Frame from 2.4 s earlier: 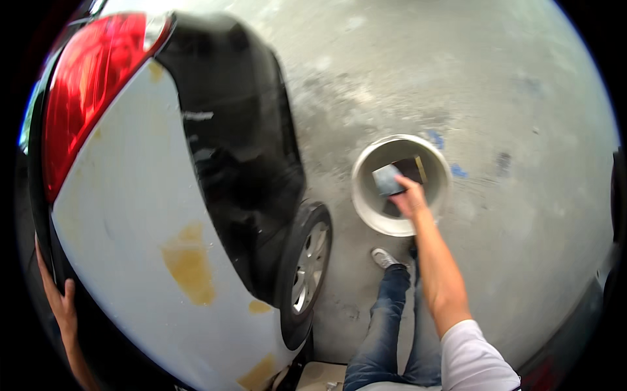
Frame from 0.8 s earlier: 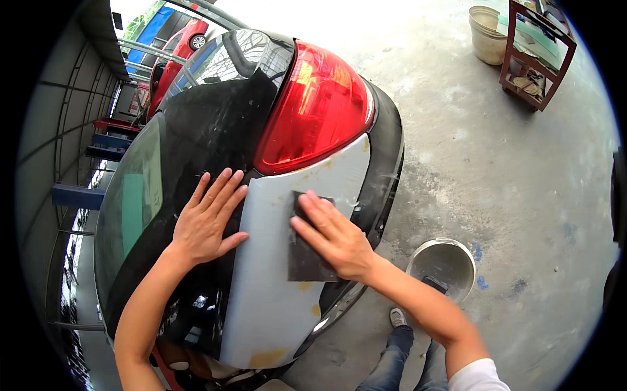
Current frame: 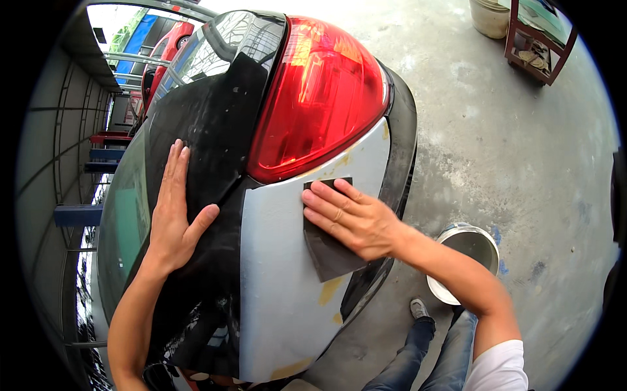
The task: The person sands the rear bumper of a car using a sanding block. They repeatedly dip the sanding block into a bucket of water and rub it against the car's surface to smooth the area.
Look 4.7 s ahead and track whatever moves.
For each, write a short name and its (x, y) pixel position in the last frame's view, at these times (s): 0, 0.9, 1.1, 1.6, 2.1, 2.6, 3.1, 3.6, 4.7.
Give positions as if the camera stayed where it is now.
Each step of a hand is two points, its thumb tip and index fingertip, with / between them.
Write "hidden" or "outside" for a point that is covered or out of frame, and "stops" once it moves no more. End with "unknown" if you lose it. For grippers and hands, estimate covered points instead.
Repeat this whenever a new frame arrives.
dark folded sandpaper sanding pad: (331, 233) (315, 217) (328, 199) (344, 190) (291, 238) (295, 212) (321, 189) (312, 223) (325, 264)
left hand: (215, 207)/(183, 147) (211, 204)/(184, 146) (213, 200)/(185, 144) (212, 196)/(185, 142) stops
right hand: (329, 235)/(300, 207) (318, 224)/(324, 174) (313, 215)/(339, 165) (324, 198)/(346, 151) (295, 241)/(306, 196) (296, 230)/(309, 179) (309, 212)/(337, 164) (313, 229)/(334, 184) (298, 257)/(351, 232)

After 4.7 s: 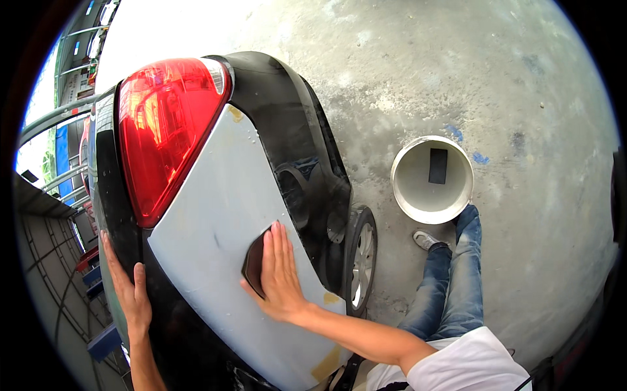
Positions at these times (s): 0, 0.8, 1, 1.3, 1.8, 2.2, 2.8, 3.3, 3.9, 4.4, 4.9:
dark folded sandpaper sanding pad: (263, 262) (253, 240) (274, 264) (277, 245) (267, 243) (246, 188) (242, 180) (231, 177) (216, 173) (214, 158) (231, 160)
right hand: (236, 268)/(270, 220) (235, 261)/(264, 206) (252, 280)/(277, 228) (259, 275)/(284, 224) (246, 255)/(273, 205) (229, 208)/(256, 161) (225, 196)/(250, 144) unknown

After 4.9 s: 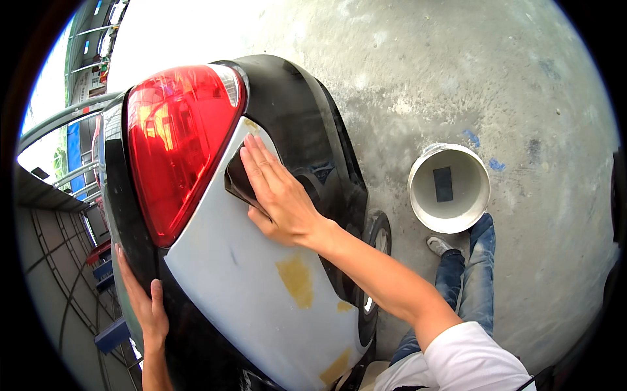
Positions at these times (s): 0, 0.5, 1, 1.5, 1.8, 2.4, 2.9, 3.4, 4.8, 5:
dark folded sandpaper sanding pad: (245, 176) (249, 162) (245, 154) (247, 157) (249, 158) (241, 152) (259, 161) (254, 164) (250, 157) (256, 169)
right hand: (245, 201)/(246, 141) (251, 194)/(249, 136) (252, 188)/(247, 130) unknown

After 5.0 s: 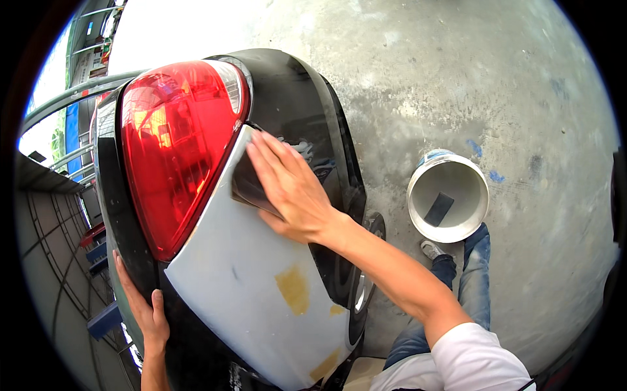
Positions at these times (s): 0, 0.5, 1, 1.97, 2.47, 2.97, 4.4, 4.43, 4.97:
dark folded sandpaper sanding pad: (259, 179) (256, 187) (282, 270) (429, 224) (444, 181) (347, 241) (366, 258) (349, 263) (243, 317)
right hand: (256, 208)/(255, 146) (238, 212)/(277, 161) (258, 286)/(291, 239) (423, 229)/(418, 226) (445, 175)/(440, 175) (357, 228)/(334, 230) (369, 255)/(350, 256) (356, 260)/(338, 262) (258, 317)/(236, 295)

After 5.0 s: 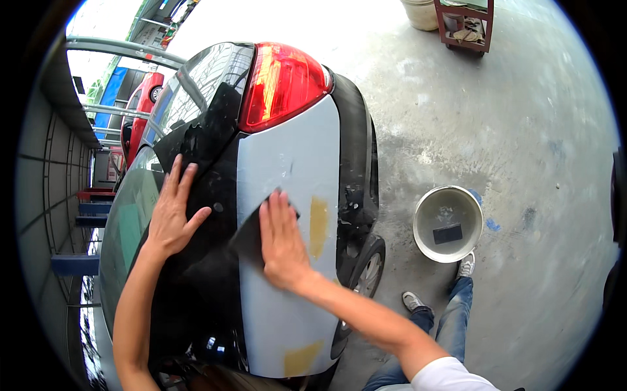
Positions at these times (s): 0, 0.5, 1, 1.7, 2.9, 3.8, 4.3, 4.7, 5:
dark folded sandpaper sanding pad: (263, 233) (250, 200) (268, 164) (263, 215) (290, 275) (290, 252) (305, 190) (305, 237) (300, 206)
left hand: (212, 212)/(199, 165) (210, 202)/(176, 154) (211, 202)/(176, 154) (204, 205)/(174, 158) (200, 192)/(174, 150) (193, 193)/(169, 152) (194, 184)/(172, 144) unknown
right hand: (273, 242)/(271, 203) (231, 209)/(268, 161) (248, 176)/(288, 132) (255, 221)/(273, 181) (274, 272)/(300, 237) (275, 256)/(308, 222) (281, 214)/(322, 183) (284, 246)/(320, 218) (280, 226)/(320, 201)

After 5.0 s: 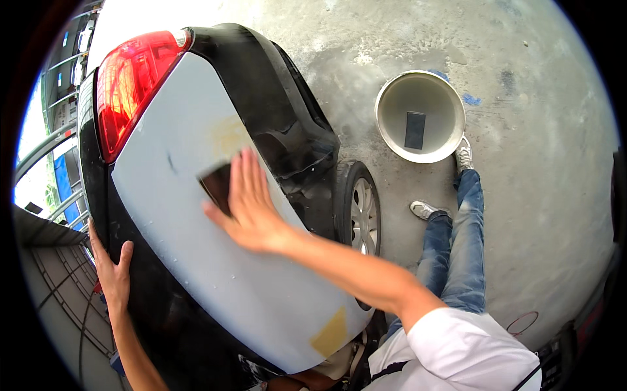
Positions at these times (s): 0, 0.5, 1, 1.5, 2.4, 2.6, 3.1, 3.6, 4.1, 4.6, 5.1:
dark folded sandpaper sanding pad: (225, 187) (235, 213) (261, 268) (203, 162) (267, 254) (225, 179) (238, 231) (270, 262) (260, 203) (278, 223) (221, 160)
right hand: (215, 222)/(248, 167) (223, 246)/(239, 182) (247, 274)/(243, 225) (196, 212)/(217, 141) (247, 271)/(259, 209) (219, 221)/(241, 156) (226, 260)/(234, 191) (253, 283)/(262, 223) (261, 239)/(263, 191) (274, 245)/(270, 197) (207, 192)/(233, 136)

